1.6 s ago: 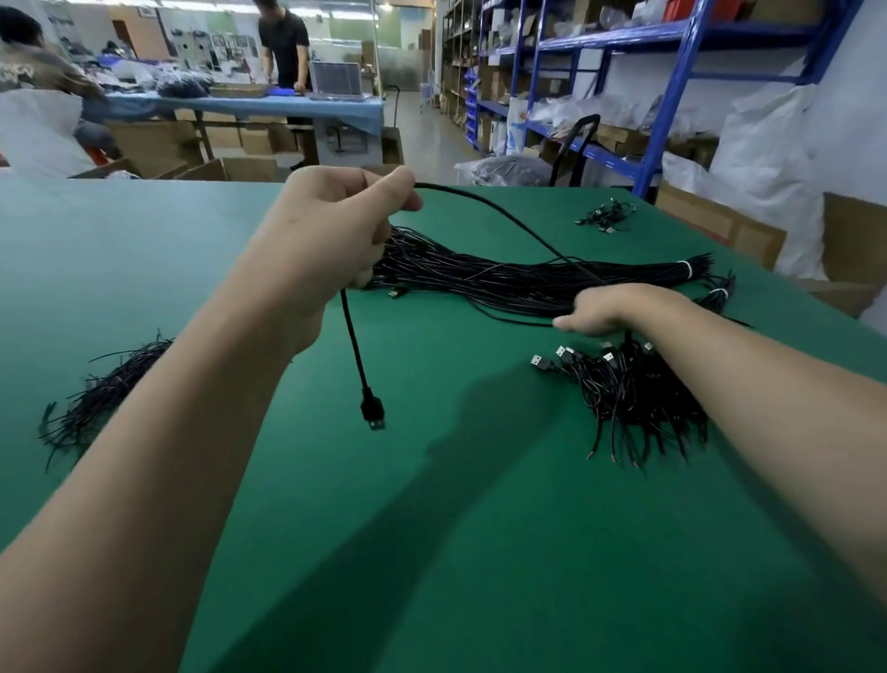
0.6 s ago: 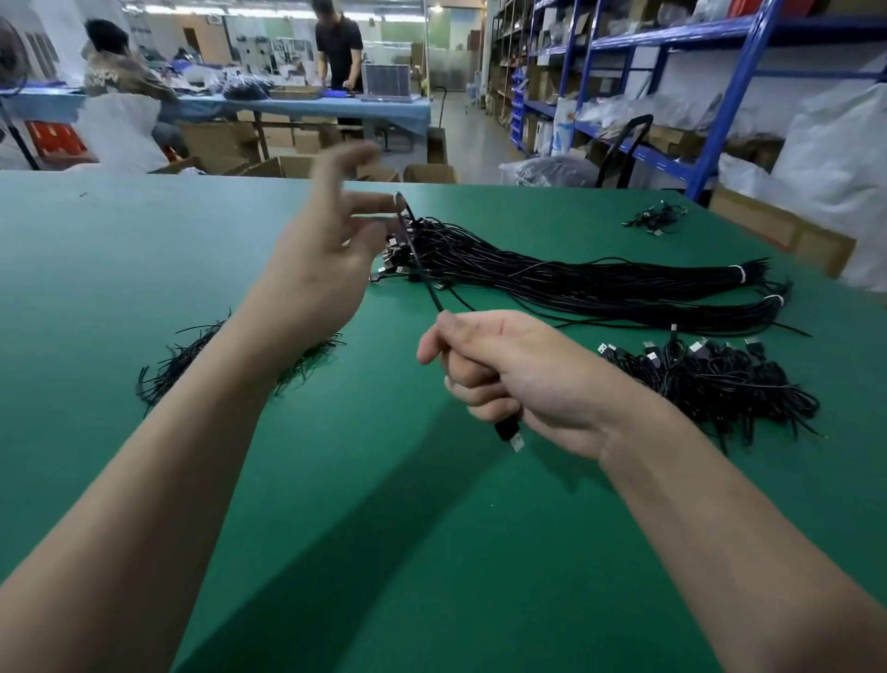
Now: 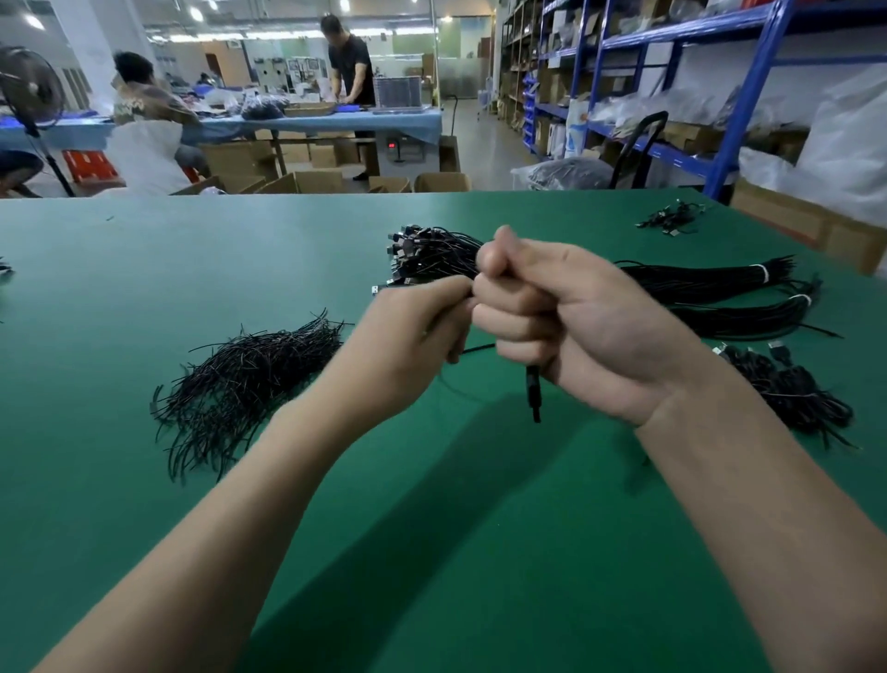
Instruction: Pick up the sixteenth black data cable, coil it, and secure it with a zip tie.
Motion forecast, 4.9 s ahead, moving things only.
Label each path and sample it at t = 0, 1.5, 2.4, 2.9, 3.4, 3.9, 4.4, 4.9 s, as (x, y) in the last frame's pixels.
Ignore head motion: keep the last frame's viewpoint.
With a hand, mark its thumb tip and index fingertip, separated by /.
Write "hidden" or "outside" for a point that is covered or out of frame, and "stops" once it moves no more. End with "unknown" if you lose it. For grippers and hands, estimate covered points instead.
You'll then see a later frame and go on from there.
black USB data cable: (532, 372) (558, 352) (507, 337) (579, 305) (486, 312) (502, 347) (505, 330) (484, 299)
left hand: (462, 306)/(453, 331) (503, 293)/(517, 327) (481, 257)/(446, 291) (549, 357)/(553, 380) (486, 324)/(470, 332) (500, 342)/(495, 342) (484, 319)/(478, 317) (441, 274)/(438, 276)
right hand: (496, 236)/(494, 278) (550, 204)/(537, 235) (483, 290)/(485, 368) (566, 222)/(537, 260) (481, 322)/(484, 376) (495, 359)/(482, 395) (483, 343)/(479, 363) (548, 256)/(561, 256)

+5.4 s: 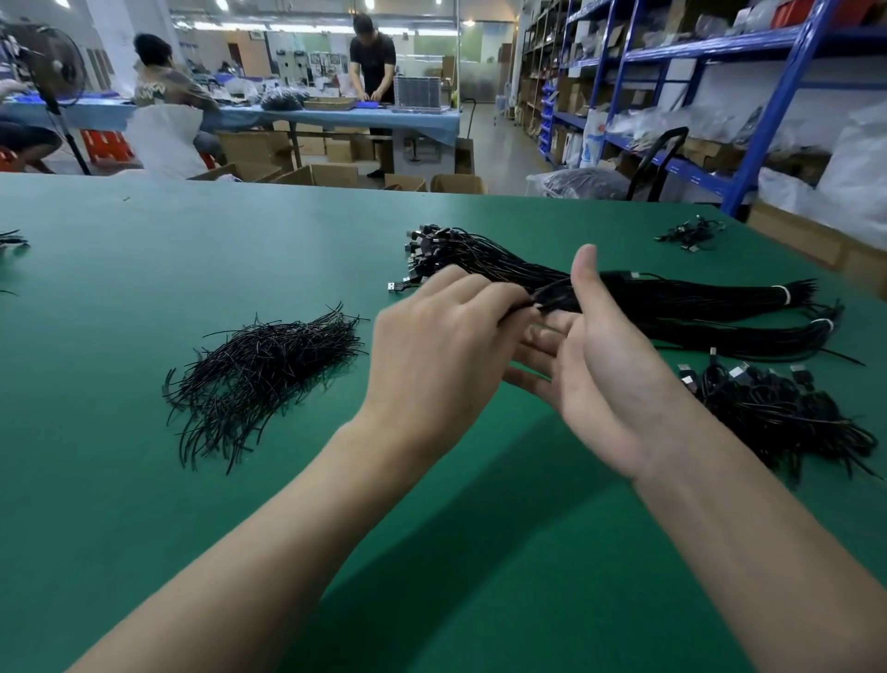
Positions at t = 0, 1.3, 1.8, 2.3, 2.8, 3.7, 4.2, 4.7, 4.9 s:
black USB data cable: (543, 297) (506, 303) (500, 327) (520, 317) (501, 332) (491, 310) (511, 296) stops
thin black tie: hidden hidden hidden hidden hidden (450, 305) (500, 306) stops
left hand: (525, 299)/(516, 300) (517, 289)/(520, 321) (493, 292)/(494, 332) (447, 326)/(442, 321) (316, 360)/(319, 350) (419, 306)/(439, 298) (489, 306)/(507, 313) (484, 316)/(512, 311) (486, 321)/(511, 316)
right hand: (576, 252)/(500, 309) (496, 317)/(491, 337) (486, 337)/(489, 372) (519, 331)/(525, 372) (500, 347)/(508, 389) (484, 329)/(490, 372) (506, 308)/(507, 353) (513, 305)/(511, 349) (514, 307)/(512, 351)

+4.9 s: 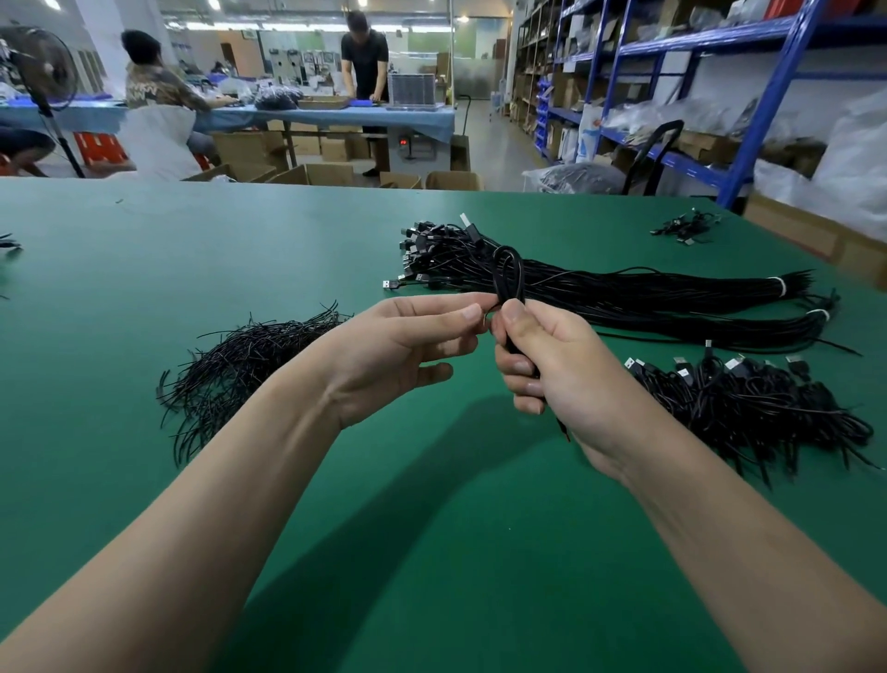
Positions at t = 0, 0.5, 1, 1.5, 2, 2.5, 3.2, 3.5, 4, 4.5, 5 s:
black USB data cable: (509, 289) (508, 279) (492, 294) (503, 297) (504, 290) (506, 289) (504, 290) (497, 302) (496, 304) (479, 309) (515, 327)
thin black tie: (493, 308) (493, 303) hidden hidden hidden hidden (496, 304) (523, 313) (515, 315) (497, 309) (523, 323)
left hand: (478, 317)/(503, 312) (484, 315)/(501, 302) (487, 309)/(497, 323) (485, 313)/(484, 313) (487, 303)/(489, 307) (485, 308)/(497, 308) (491, 308)/(510, 316) (503, 328)/(509, 324) (500, 326)/(517, 299) (489, 308)/(493, 297) (515, 333)/(525, 339)
right hand: (505, 303)/(504, 347) (509, 291)/(507, 342) (490, 307)/(497, 358) (500, 310)/(505, 358) (502, 308)/(504, 354) (504, 304)/(507, 354) (506, 305)/(505, 358) (495, 320)/(496, 375) (500, 335)/(476, 366) (500, 318)/(512, 303) (527, 295)/(540, 338)

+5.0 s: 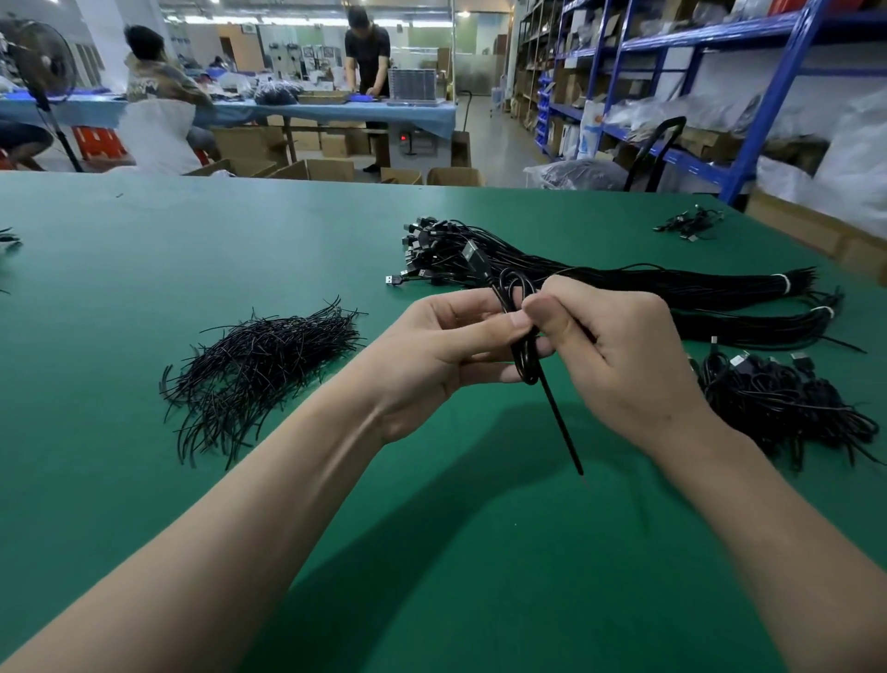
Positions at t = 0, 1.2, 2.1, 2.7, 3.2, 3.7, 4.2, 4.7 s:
black USB data cable: (523, 322) (539, 295) (534, 294) (511, 315) (519, 328) (528, 316) (516, 313) (516, 304)
left hand: (523, 328)/(532, 335) (542, 309)/(530, 306) (544, 318)/(521, 322) (521, 289)/(534, 356) (525, 293)/(523, 341) (527, 305)/(508, 349) (512, 307)/(497, 349) (511, 293)/(505, 332)
right hand: (536, 289)/(547, 333) (545, 279)/(555, 326) (550, 279)/(560, 337) (533, 280)/(543, 340) (532, 278)/(534, 332) (541, 285)/(549, 331) (529, 303)/(535, 338) (628, 256)/(622, 286)

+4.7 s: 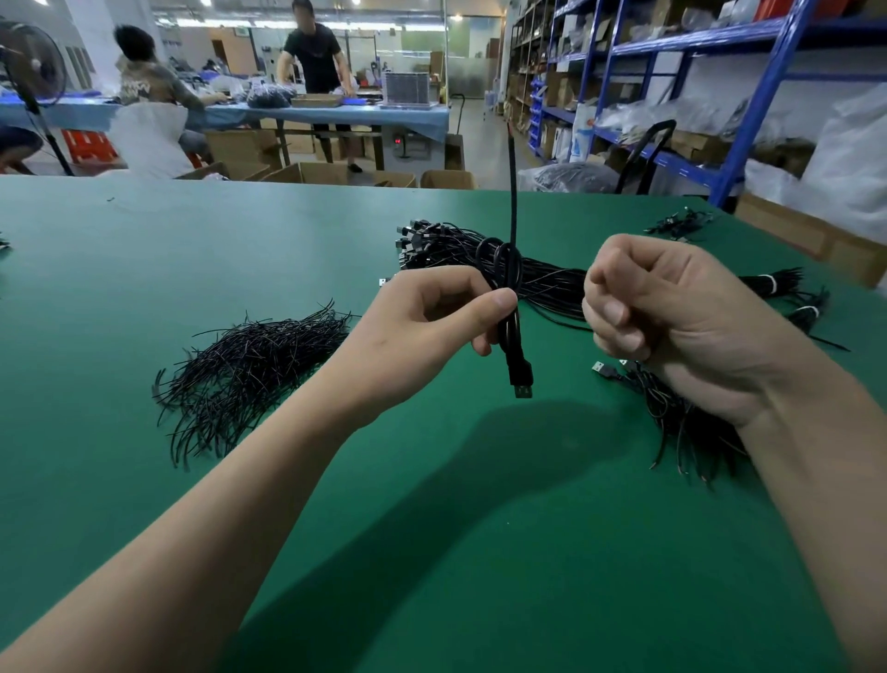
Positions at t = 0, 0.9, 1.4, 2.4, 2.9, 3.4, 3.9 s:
black USB data cable: (507, 305) (518, 296) (511, 313) (537, 377) (605, 371) (613, 376) (617, 368)
left hand: (502, 294)/(497, 332) (512, 297)/(487, 312) (480, 284)/(504, 385) (540, 362)/(526, 404) (536, 386)/(550, 414) (541, 406)/(551, 421) (547, 429)/(558, 444)
right hand: (613, 258)/(608, 286) (525, 289)/(549, 330) (520, 295)/(555, 331) (542, 352)/(545, 379) (592, 375)/(622, 373) (622, 392)/(640, 356) (610, 369)/(626, 366)

